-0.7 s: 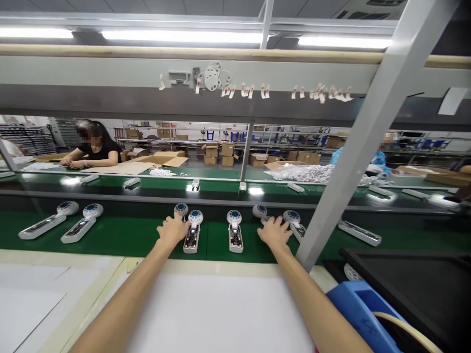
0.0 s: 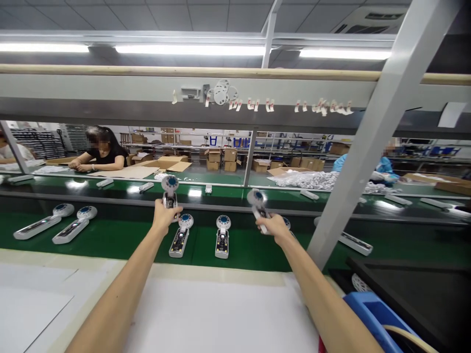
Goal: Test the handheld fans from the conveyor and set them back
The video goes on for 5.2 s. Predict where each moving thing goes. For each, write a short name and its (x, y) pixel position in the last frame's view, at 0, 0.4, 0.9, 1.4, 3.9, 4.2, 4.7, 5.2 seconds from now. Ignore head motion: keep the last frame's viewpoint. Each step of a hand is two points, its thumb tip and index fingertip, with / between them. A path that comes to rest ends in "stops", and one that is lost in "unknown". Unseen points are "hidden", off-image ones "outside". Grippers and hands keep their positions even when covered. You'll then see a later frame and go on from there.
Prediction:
white handheld fan with teal hub: (170, 194) (186, 180) (202, 184) (197, 187) (196, 211) (208, 226) (198, 231) (158, 236)
white handheld fan with teal hub: (259, 208) (258, 193) (250, 187) (240, 190) hidden (251, 208) (254, 233) (218, 238)
white handheld fan with teal hub: (286, 226) (286, 226) (286, 226) (286, 226) (286, 226) (286, 226) (286, 226) (158, 227)
white handheld fan with teal hub: hidden hidden (301, 228) (301, 228) (301, 228) (301, 228) (301, 228) (206, 227)
left hand: (184, 206)/(173, 200) (191, 190)/(191, 180) (214, 202)/(206, 175) (216, 204)/(206, 172) (226, 209)/(219, 202) (228, 220)/(221, 215) (207, 226)/(200, 225) (173, 222)/(168, 221)
right hand: (255, 216)/(257, 218) (262, 198)/(258, 193) (249, 198)/(255, 177) (243, 203)/(252, 173) unknown

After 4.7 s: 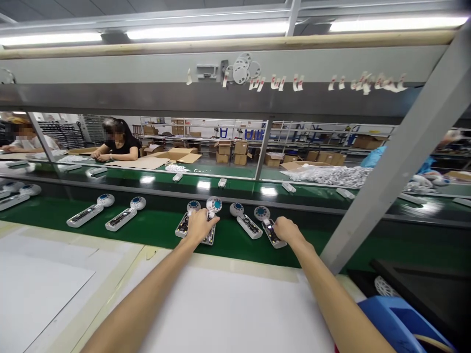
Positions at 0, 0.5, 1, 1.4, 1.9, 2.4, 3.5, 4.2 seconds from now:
white handheld fan with teal hub: (211, 221) (172, 223) stops
white handheld fan with teal hub: (269, 227) (232, 230) stops
white handheld fan with teal hub: (186, 220) (179, 215) (183, 179) (211, 169) (223, 170) (215, 165) (212, 169) (211, 168)
white handheld fan with teal hub: (246, 222) (232, 218) (237, 200) (264, 171) (265, 169) (258, 174) stops
left hand: (217, 217)/(211, 216) (184, 212)/(179, 210) (195, 181)/(188, 180) (223, 186)/(212, 163) (235, 195)/(219, 160) (229, 190)/(216, 158) (228, 192)/(211, 157) (225, 191)/(208, 155)
right hand: (270, 224)/(275, 227) (231, 220)/(235, 219) (229, 205)/(231, 202) (259, 191)/(263, 162) (264, 190)/(270, 157) (254, 195)/(259, 162) (250, 201)/(258, 164) (253, 195)/(257, 165)

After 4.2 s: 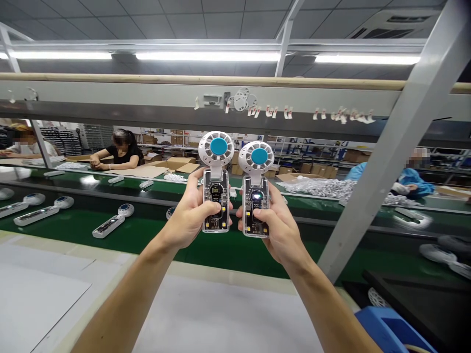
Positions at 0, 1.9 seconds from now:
white handheld fan with teal hub: (255, 189) (294, 206)
right hand: (252, 207)/(255, 179) (260, 209)/(267, 203)

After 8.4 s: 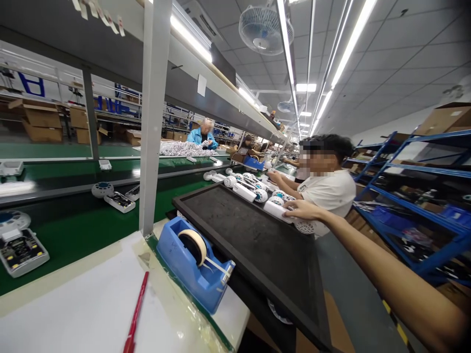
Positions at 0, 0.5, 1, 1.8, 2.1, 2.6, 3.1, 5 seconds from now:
white handheld fan with teal hub: (18, 243) (18, 243) outside outside outside outside outside hidden
white handheld fan with teal hub: (114, 197) (114, 197) (87, 202) (59, 148) (85, 151) (74, 150) (61, 148) (91, 146)

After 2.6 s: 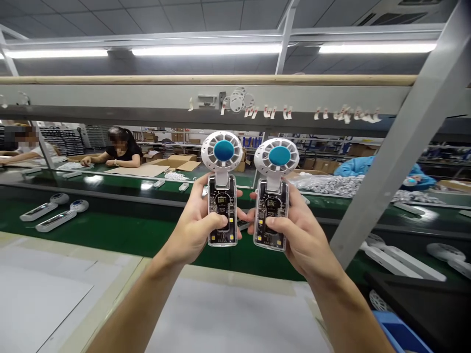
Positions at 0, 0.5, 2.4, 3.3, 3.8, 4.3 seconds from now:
white handheld fan with teal hub: (222, 188) (223, 189) (199, 196) (198, 235) stops
white handheld fan with teal hub: (274, 194) (274, 194) (328, 211) (242, 248) stops
white handheld fan with teal hub: hidden hidden hidden (182, 212) (174, 218) (186, 175)
white handheld fan with teal hub: hidden hidden hidden (278, 235) (276, 220) (272, 191)
left hand: (232, 217)/(220, 178) (234, 223)/(219, 175) (220, 205)/(212, 202) (183, 216)/(176, 210) (179, 218)/(176, 221) (196, 191)/(196, 185)
right hand: (263, 213)/(268, 178) (265, 222)/(266, 177) (289, 211)/(289, 201) (277, 241)/(283, 232) unknown

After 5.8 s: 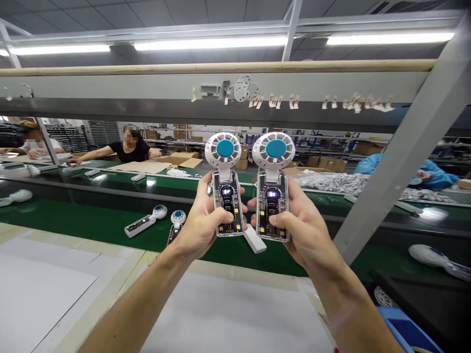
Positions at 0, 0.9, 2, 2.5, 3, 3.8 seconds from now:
white handheld fan with teal hub: (226, 184) (225, 186) (176, 199) (211, 215) (212, 213) (209, 223)
white handheld fan with teal hub: (273, 186) (267, 190) hidden (265, 232) (251, 228) (251, 228)
white handheld fan with teal hub: (253, 238) (253, 238) (253, 238) (253, 238) (253, 238) (158, 209)
left hand: (238, 214)/(221, 173) (238, 208)/(221, 175) (200, 181)/(192, 189) (213, 207)/(209, 203) (216, 202)/(211, 202) (173, 201)/(169, 202)

